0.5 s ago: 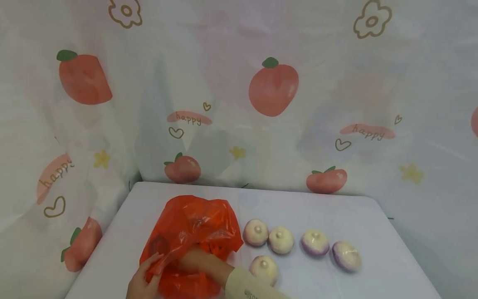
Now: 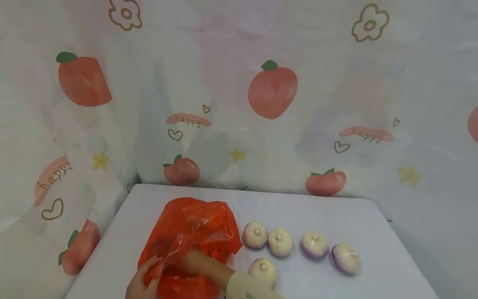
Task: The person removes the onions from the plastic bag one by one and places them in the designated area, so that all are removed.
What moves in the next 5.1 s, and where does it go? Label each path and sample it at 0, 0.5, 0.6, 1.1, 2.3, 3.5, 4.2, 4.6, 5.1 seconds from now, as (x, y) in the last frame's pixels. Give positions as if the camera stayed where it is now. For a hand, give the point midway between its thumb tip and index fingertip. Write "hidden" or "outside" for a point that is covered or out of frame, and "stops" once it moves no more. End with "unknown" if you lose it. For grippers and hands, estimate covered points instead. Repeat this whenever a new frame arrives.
purple and white onion: hidden (169, 250) (177, 247) (192, 247) (199, 246) (214, 255) (223, 260) (240, 252) (255, 248)

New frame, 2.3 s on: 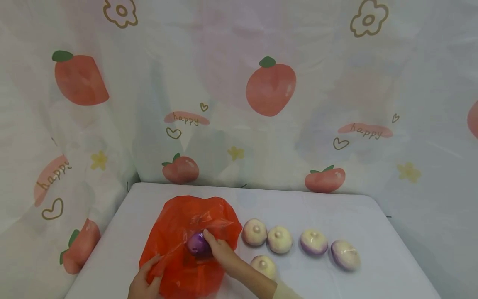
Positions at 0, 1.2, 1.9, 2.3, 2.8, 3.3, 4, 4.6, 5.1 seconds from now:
purple and white onion: (199, 244) (214, 253) (222, 258) (239, 250) (255, 246) (269, 248) (291, 256) (292, 272) (291, 273)
right hand: (210, 235) (219, 251) (229, 255) (246, 250) (261, 245) (276, 247) (298, 254) (300, 271) (300, 274)

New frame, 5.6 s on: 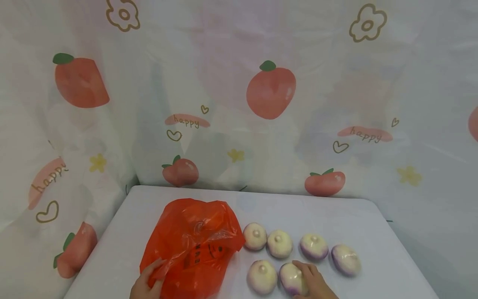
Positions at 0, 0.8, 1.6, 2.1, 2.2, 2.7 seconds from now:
right hand: (300, 278) (287, 259) (247, 250) (236, 259) (232, 260) (214, 255)

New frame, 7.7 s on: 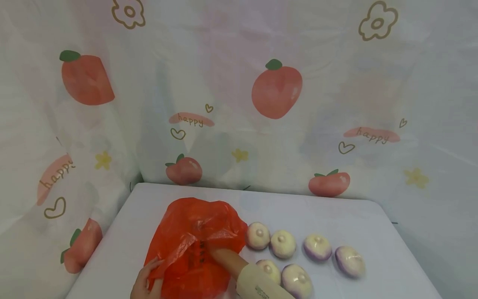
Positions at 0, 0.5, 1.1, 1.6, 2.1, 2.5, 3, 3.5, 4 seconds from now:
purple and white onion: hidden hidden (206, 244) (211, 244) (219, 241) (223, 242) (237, 246) (253, 245) (273, 248)

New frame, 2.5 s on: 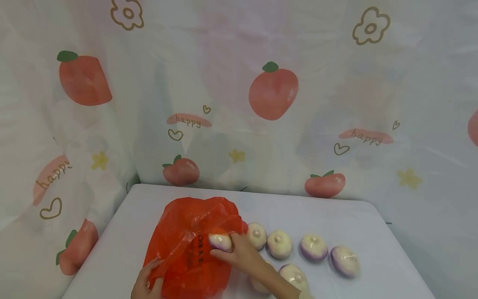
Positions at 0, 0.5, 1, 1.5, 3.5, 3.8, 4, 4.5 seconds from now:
purple and white onion: (220, 242) (234, 246) (250, 245) (270, 247) hidden (323, 280) stops
right hand: (226, 244) (241, 242) (254, 244) (274, 246) unknown

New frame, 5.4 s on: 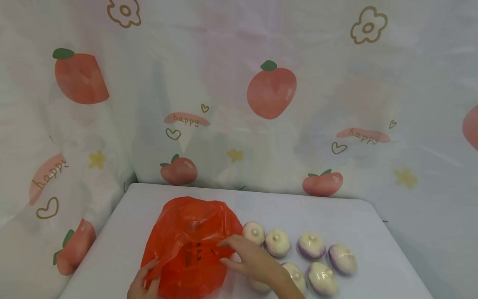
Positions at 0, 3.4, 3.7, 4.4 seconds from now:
right hand: (228, 251) (230, 233) unknown

